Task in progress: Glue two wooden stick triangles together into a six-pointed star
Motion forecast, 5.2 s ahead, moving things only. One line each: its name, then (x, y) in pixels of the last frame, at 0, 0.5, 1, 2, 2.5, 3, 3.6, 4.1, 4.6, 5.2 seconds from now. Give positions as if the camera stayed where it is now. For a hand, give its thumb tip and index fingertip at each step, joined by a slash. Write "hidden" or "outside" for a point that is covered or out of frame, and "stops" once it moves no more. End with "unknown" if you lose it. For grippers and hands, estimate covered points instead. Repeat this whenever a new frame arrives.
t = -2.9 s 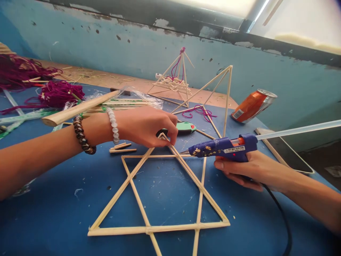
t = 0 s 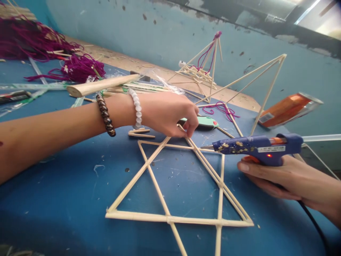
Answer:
blue hot glue gun: (262, 148) (268, 153) (260, 173) (261, 175) (267, 170) (265, 175) (265, 176) (304, 204) (298, 205) (293, 207)
left hand: (187, 135)/(185, 135) (183, 133)/(187, 138) (179, 129)/(187, 134) (179, 129)/(189, 138) (178, 128)/(187, 139) (181, 129)/(189, 135) (192, 127)/(184, 129) (182, 127)/(184, 132) (196, 62)/(203, 71) (102, 101)/(127, 94)
right hand: (232, 163)/(269, 185) (240, 168)/(242, 174) (240, 177)/(265, 194) (252, 187)/(281, 199) (244, 177)/(278, 193) (247, 181)/(278, 196) (246, 180)/(274, 197) (277, 204)/(273, 205) unknown

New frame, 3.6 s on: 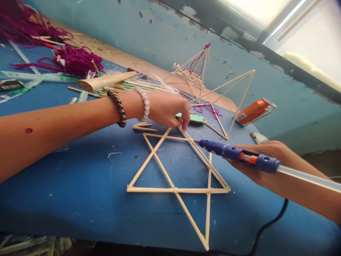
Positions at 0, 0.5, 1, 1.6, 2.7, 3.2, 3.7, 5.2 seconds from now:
blue hot glue gun: (240, 156) (261, 169) (258, 172) (255, 176) stops
left hand: (188, 122)/(180, 124) (180, 122)/(181, 127) (197, 71)/(201, 77) (136, 97)/(149, 92) (123, 92)/(134, 89) (124, 100)/(139, 95) (124, 102)/(136, 101) (134, 133)/(137, 125)
right hand: (228, 160)/(245, 171) (246, 173)/(244, 175) unknown

